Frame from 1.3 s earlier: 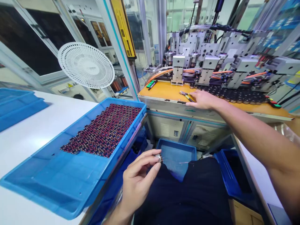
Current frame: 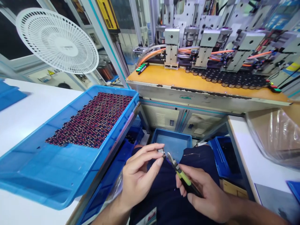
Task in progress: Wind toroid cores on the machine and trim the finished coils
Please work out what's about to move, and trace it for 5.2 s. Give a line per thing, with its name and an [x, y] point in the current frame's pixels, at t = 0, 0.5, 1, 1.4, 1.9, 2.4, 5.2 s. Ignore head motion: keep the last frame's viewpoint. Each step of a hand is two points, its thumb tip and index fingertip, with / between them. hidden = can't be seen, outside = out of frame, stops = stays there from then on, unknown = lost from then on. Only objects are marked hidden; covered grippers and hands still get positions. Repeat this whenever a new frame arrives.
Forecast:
wound toroid coil: [161, 153] [162, 154] [163, 157] [164, 158] [163, 158] [149, 156] hidden
green and black cutters: [181, 174] [184, 171] [187, 173] [183, 171] [181, 170] [173, 155] hidden
left hand: [159, 161]/[164, 156] [160, 161]/[164, 158] [160, 165]/[151, 156] [160, 166]/[153, 156] [159, 167]/[153, 155] [147, 161]/[146, 153] outside
right hand: [184, 194]/[171, 168] [185, 188]/[175, 176] [197, 199]/[184, 167] [192, 196]/[178, 171] [189, 195]/[175, 178] [186, 168]/[172, 150] outside

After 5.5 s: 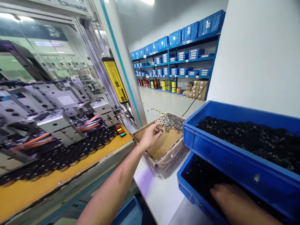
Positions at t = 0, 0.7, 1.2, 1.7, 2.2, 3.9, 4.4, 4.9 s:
metal ring core: [159, 130] outside outside outside outside outside outside outside
black plastic end cap: hidden hidden [168, 196] outside outside outside outside hidden
left hand: [162, 132]/[162, 126] outside outside outside outside outside outside outside

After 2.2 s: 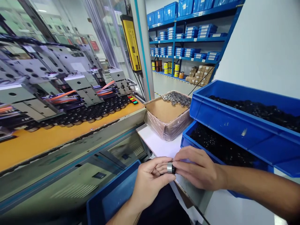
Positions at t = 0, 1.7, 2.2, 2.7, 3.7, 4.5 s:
metal ring core: [170, 168] [155, 171] [159, 172] [157, 169] [166, 166] [170, 167]
black plastic end cap: [174, 169] [155, 167] [158, 171] hidden hidden hidden
left hand: [178, 180]/[173, 159] [164, 180]/[156, 175] [170, 184]/[164, 168] [166, 178]/[161, 164] [175, 176]/[170, 158] [177, 176]/[172, 160]
right hand: [179, 171]/[173, 167] [217, 104]/[217, 102] unknown

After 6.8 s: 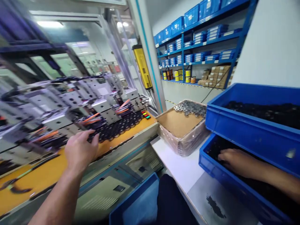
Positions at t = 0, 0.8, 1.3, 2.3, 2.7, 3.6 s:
metal ring core: hidden [189, 119] [173, 188] [186, 202] [184, 204] [183, 206]
black plastic end cap: hidden hidden [205, 161] [190, 206] [189, 207] [188, 209]
left hand: [99, 132]/[99, 130] [193, 117]/[191, 115] [176, 198]/[177, 184] [197, 220]/[189, 193] [194, 222]/[186, 193] outside/[186, 195]
right hand: [226, 162]/[222, 166] [223, 155]/[222, 161] [209, 162]/[203, 161] [198, 210]/[185, 200] [195, 209]/[186, 201] [194, 213]/[187, 206]

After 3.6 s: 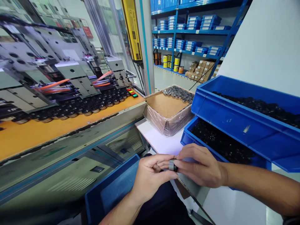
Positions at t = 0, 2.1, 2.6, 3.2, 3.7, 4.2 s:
metal ring core: [172, 165] [157, 162] [166, 165] [171, 170] [170, 168] [172, 163]
black plastic end cap: [175, 166] [154, 162] hidden hidden hidden hidden
black plastic end cap: hidden [217, 100] [170, 164] [175, 170] [169, 163] [171, 160]
left hand: [180, 177]/[174, 157] [167, 175]/[161, 155] [180, 180]/[171, 158] [182, 179]/[176, 164] [177, 176]/[171, 162] [171, 168]/[170, 156]
right hand: [181, 169]/[175, 164] [217, 108]/[215, 104] [180, 169]/[174, 169] [178, 177]/[172, 165] [178, 170]/[171, 166] [177, 167]/[171, 160]

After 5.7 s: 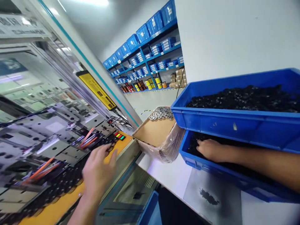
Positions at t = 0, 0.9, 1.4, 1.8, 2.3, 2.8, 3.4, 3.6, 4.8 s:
metal ring core: hidden [154, 129] [139, 224] outside outside outside outside outside outside
black plastic end cap: hidden hidden [168, 176] outside outside outside outside outside outside
left hand: [117, 150]/[114, 144] [157, 129]/[155, 128] outside/[138, 213] outside outside/[160, 214] outside/[162, 218] outside/[161, 220] outside/[162, 218] outside/[164, 222]
right hand: [204, 152]/[201, 152] [206, 149]/[206, 156] [174, 181]/[172, 181] outside outside outside outside outside outside

